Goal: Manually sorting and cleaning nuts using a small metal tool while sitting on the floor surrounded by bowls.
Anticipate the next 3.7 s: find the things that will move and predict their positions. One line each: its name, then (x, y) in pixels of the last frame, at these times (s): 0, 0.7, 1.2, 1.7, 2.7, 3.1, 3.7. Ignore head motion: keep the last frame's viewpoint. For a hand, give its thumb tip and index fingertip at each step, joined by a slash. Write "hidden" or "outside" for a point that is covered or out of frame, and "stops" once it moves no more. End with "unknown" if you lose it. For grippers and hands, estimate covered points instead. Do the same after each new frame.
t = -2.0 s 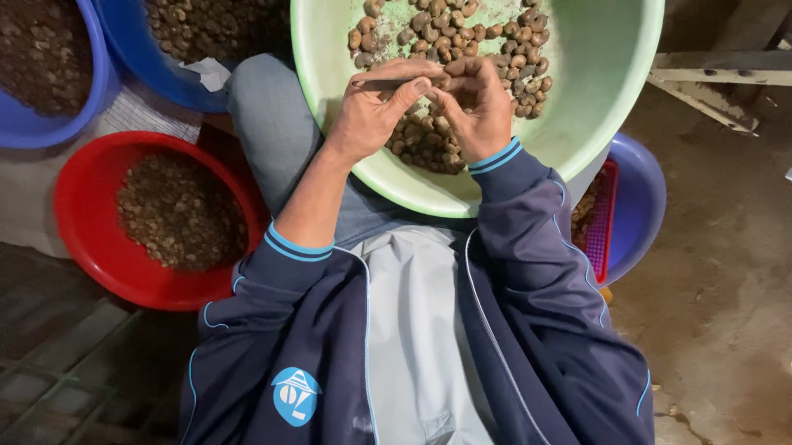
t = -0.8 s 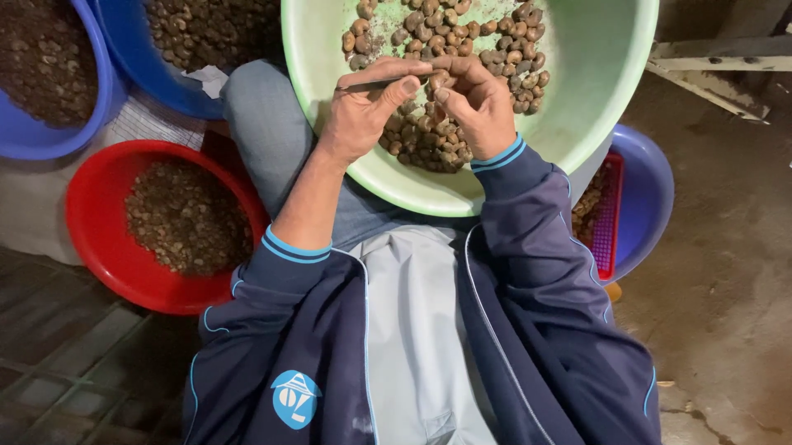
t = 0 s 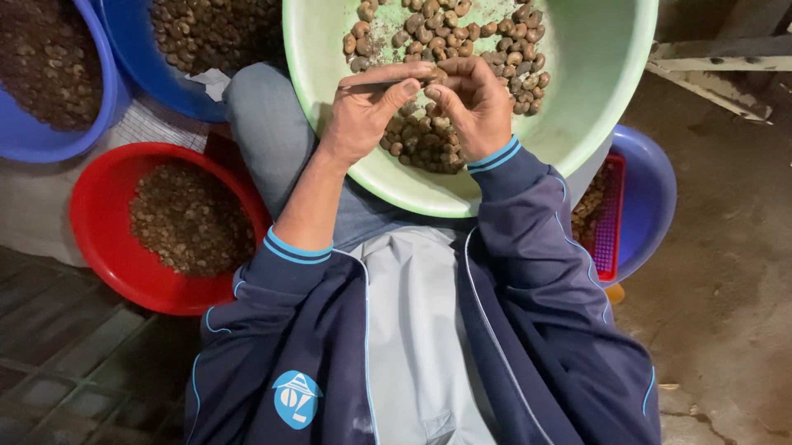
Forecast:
brown cashew nut: hidden hidden hidden hidden (422, 75) (423, 81) (450, 79)
left hand: (416, 88)/(423, 71) (403, 77)/(411, 67) (405, 78)/(411, 67) (416, 91)/(422, 80) (415, 87)/(423, 72) (406, 85)/(415, 68) (402, 86)/(411, 69)
right hand: (431, 91)/(442, 68) (623, 154)/(637, 146) (621, 135)/(635, 116) (468, 93)/(471, 79) (430, 85)/(429, 64) (429, 90)/(429, 70) (451, 92)/(460, 73)

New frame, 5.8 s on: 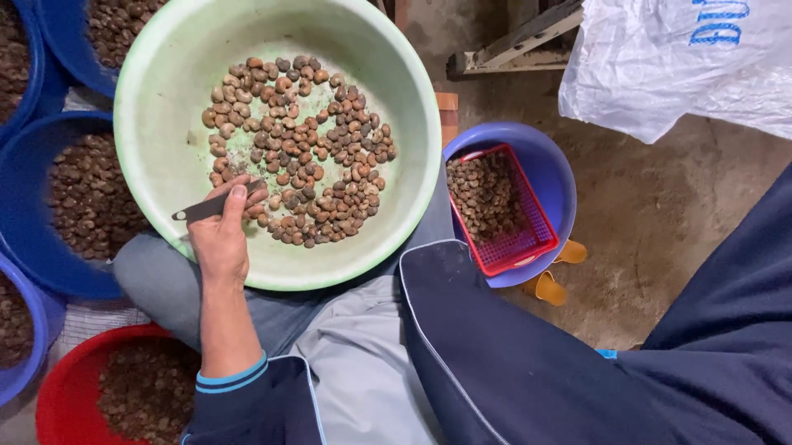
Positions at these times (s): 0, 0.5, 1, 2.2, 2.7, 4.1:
brown cashew nut: hidden hidden hidden (290, 174) (264, 166) (278, 178)

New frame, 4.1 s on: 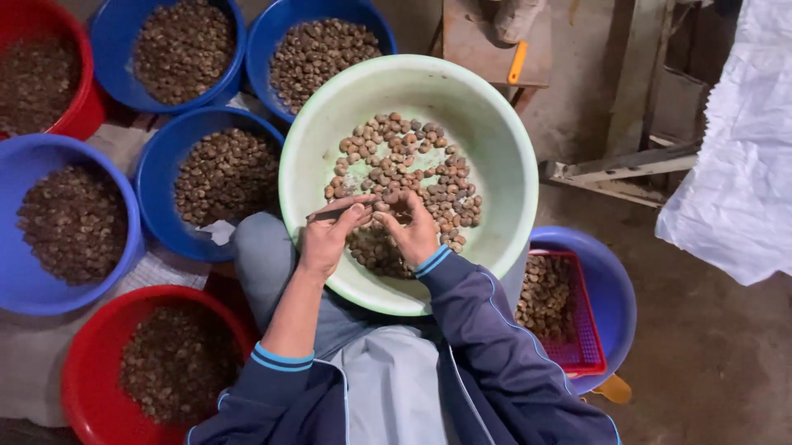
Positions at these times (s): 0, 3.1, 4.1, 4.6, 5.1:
left hand: (361, 207)/(366, 197) (340, 195)/(352, 187) (359, 198)/(365, 188) (361, 198)/(366, 190) (373, 207)/(379, 199)
right hand: (374, 215)/(386, 201) (615, 139)/(614, 112) (407, 251)/(402, 237) (410, 240)/(409, 233) (403, 244)/(399, 236)

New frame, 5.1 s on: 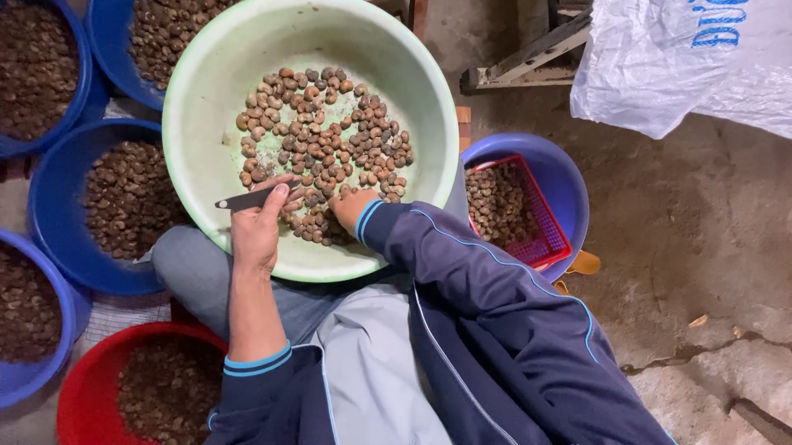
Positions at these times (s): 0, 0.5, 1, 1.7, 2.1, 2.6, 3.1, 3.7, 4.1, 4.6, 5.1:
small metal knife: (255, 198) (257, 197) (256, 196) (256, 197) (253, 197) (255, 195) (260, 190) (265, 190) stops
brown cashew nut: hidden hidden (309, 183) (297, 172) (295, 171) (299, 169) (302, 166) stops
left hand: (282, 188)/(287, 177) (284, 188)/(289, 177) (284, 185)/(287, 174) (282, 186)/(284, 171) (277, 183)/(278, 169) (279, 180)/(280, 167) (284, 176)/(289, 165) (289, 177)/(296, 165) stops
right hand: (346, 210)/(340, 203) (353, 215)/(342, 201) (313, 194)/(314, 194) (299, 179)/(293, 161) (303, 177)/(292, 158) (304, 179)/(296, 157) (308, 174)/(300, 154) (308, 178)/(300, 154) (307, 178)/(301, 154) (306, 180)/(302, 162) (311, 174)/(302, 156)

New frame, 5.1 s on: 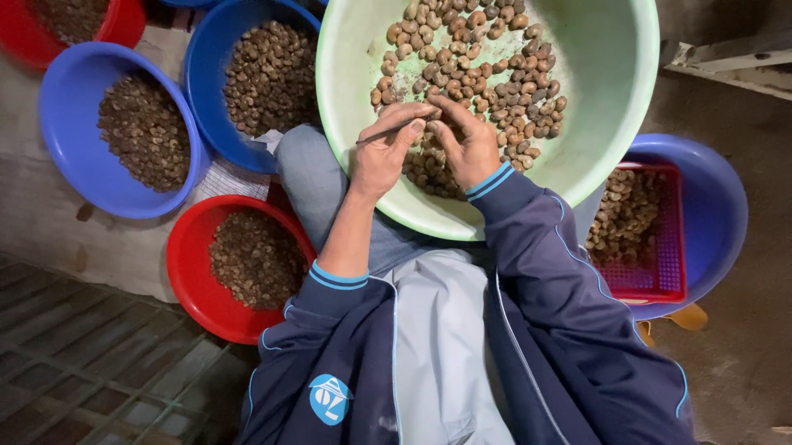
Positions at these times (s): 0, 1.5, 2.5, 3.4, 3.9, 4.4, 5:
left hand: (419, 118)/(429, 106) (409, 119)/(415, 105) (407, 120)/(413, 105) (416, 127)/(423, 113) (416, 124)/(423, 110) (413, 125)/(421, 112) (418, 132)/(426, 121)
right hand: (436, 120)/(434, 96) (651, 217)/(668, 205) (495, 120)/(499, 105) (436, 128)/(437, 103) (439, 127)/(438, 104) (438, 122)/(435, 102) (430, 130)/(436, 112)

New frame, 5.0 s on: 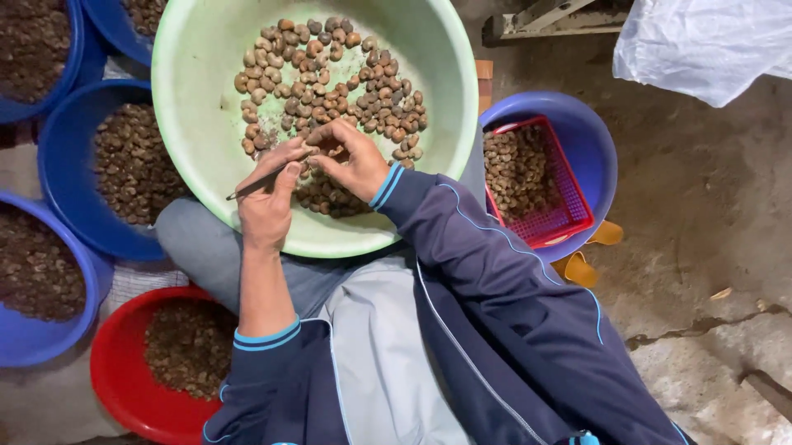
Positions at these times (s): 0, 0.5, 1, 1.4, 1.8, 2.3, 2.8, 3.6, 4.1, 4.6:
small metal knife: (265, 180) (255, 174) (236, 161) (216, 137) (210, 139) (226, 132) (254, 137) (256, 136) (255, 140) (249, 129)
brown cashew nut: hidden hidden hidden hidden hidden (284, 99) (302, 109) (303, 108) (309, 104) hidden
left hand: (293, 161)/(298, 149) (283, 161)/(289, 150) (267, 146)/(268, 136) (240, 122)/(244, 106) (234, 121)/(237, 105) (248, 116)/(250, 100) (282, 126)/(285, 107) (287, 124)/(289, 108) (287, 127)/(289, 109) (278, 117)/(281, 101)
right hand: (312, 155)/(311, 137) (472, 131)/(483, 118) (552, 145)/(559, 141) (367, 55)/(363, 33) (286, 43)/(269, 28) (292, 102)/(287, 92) (307, 122)/(303, 98) (311, 119)/(304, 99) (318, 113)/(306, 103) (517, 117)/(516, 108)

